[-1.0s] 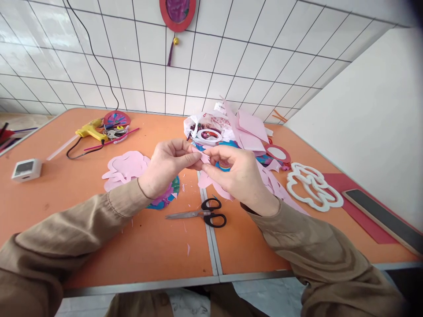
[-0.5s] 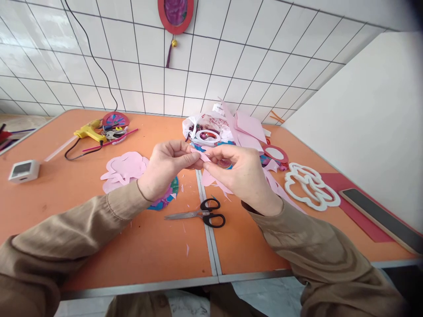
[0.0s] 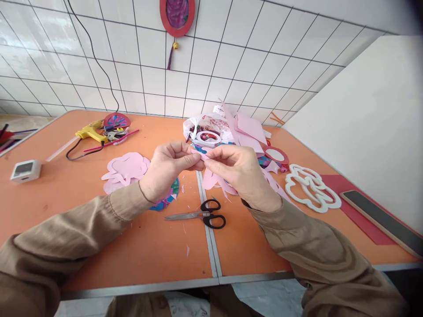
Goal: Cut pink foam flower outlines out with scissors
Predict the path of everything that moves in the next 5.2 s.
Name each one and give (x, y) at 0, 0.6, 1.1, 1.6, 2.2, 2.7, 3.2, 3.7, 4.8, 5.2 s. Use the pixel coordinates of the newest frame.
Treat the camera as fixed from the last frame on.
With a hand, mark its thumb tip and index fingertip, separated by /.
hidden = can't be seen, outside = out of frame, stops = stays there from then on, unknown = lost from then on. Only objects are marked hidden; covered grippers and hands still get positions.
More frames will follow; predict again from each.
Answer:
black-handled scissors: (200, 214) (200, 214) (199, 214) (216, 225) (263, 156) (227, 166) (217, 169) (215, 170) (215, 157) (221, 157)
pink foam flower outline: (210, 173) (210, 175) (198, 154) (196, 149) (197, 156) (196, 162) (195, 164) (195, 163) (203, 165) (205, 169)
left hand: (208, 154)/(197, 157) (212, 159)/(201, 162) (190, 140)/(185, 150) (189, 135)/(182, 147) (197, 141)/(188, 146) (197, 147)/(191, 151) (198, 148)/(191, 150) (198, 147)/(193, 149) (196, 184)/(205, 185) (195, 171)/(200, 170)
right hand: (201, 159)/(203, 164) (202, 158)/(202, 163) (217, 214)/(202, 214) (230, 231)/(211, 230) (258, 189)/(245, 169) (219, 183)/(216, 167) (217, 186)/(209, 173) (220, 183)/(210, 174) (204, 174)/(201, 160) (209, 171)/(207, 157)

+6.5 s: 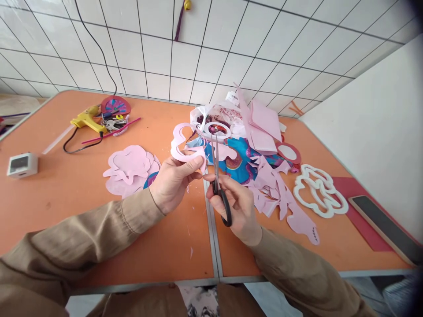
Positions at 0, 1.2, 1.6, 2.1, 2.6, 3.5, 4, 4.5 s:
black-handled scissors: (217, 180) (209, 177) (209, 176) (209, 176) (208, 178) (216, 183) (214, 179) (213, 178)

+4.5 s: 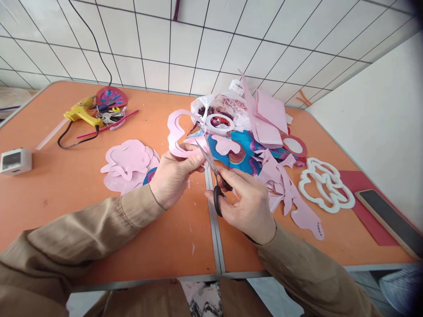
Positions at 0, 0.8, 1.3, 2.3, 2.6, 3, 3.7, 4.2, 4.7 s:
black-handled scissors: (215, 173) (223, 174) (223, 171) (221, 172) (244, 171) (227, 171) (205, 189) (208, 194) (208, 194)
pink foam flower outline: (185, 137) (176, 127) (179, 129) (186, 131) (189, 137) (163, 115) (196, 138) (206, 135) (202, 136)
left hand: (216, 153)/(202, 157) (205, 137)/(194, 144) (206, 140)/(198, 142) (215, 152)/(204, 153) (220, 155)/(207, 156) (186, 125)/(184, 123) (227, 161)/(214, 162) (239, 182)/(219, 173) (233, 172)/(218, 170)
right hand: (209, 187)/(209, 172) (215, 187)/(215, 170) (218, 184)/(219, 168) (216, 181)/(216, 165) (228, 178)/(228, 156) (217, 181)/(221, 169) (215, 201)/(207, 193) (232, 171)/(230, 175) (232, 154)/(233, 166)

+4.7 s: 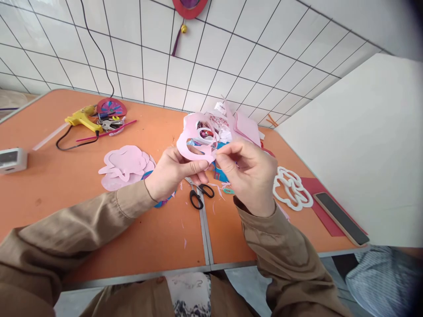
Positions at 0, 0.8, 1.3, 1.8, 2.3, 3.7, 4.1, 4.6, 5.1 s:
black-handled scissors: (198, 188) (198, 188) (198, 188) (198, 188) (198, 188) (195, 187) (199, 191) (220, 196) (200, 194)
pink foam flower outline: (196, 140) (199, 142) (199, 142) (199, 142) (197, 143) (168, 160) (163, 169) (163, 174) (156, 169)
left hand: (218, 164)/(208, 166) (220, 172)/(205, 171) (214, 166)/(205, 168) (213, 165)/(204, 167) (211, 164)/(202, 166) (189, 163)/(176, 172) (182, 171)/(173, 179) (183, 178)/(177, 187) (183, 176)/(175, 185)
right hand: (218, 153)/(218, 163) (206, 152)/(214, 167) (207, 153)/(213, 165) (206, 154)/(212, 166) (203, 155)/(207, 169) (199, 199)/(194, 190) (206, 199)/(198, 186) (230, 224)/(207, 191) (194, 210)/(195, 196)

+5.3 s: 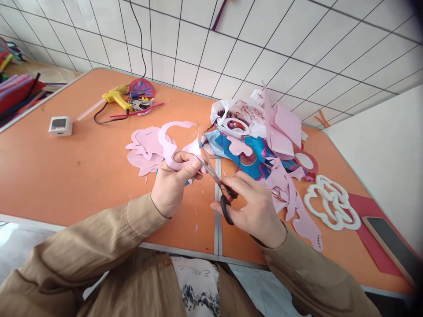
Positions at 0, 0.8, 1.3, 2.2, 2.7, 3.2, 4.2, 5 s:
pink foam flower outline: (180, 145) (180, 145) (183, 146) (187, 150) (186, 145) (184, 145) (182, 141) (187, 143)
left hand: (209, 160)/(197, 168) (211, 164)/(199, 171) (212, 164)/(199, 172) (215, 165)/(205, 174) (214, 170)/(206, 175) (211, 169)/(204, 176) (212, 171)/(206, 176) (217, 170)/(208, 175)
right hand: (212, 195)/(215, 184) (212, 194)/(214, 183) (215, 194)/(215, 184) (216, 204)/(222, 186) (210, 193)/(215, 176) stops

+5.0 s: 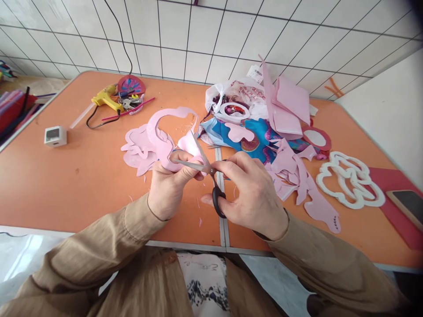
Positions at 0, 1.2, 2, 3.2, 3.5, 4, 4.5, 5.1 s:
black-handled scissors: (211, 171) (212, 172) (210, 173) (209, 171) (209, 171) (209, 171) (210, 172) (221, 172)
pink foam flower outline: (172, 137) (171, 140) (173, 141) (176, 146) (176, 145) (179, 145) (179, 146) (180, 151)

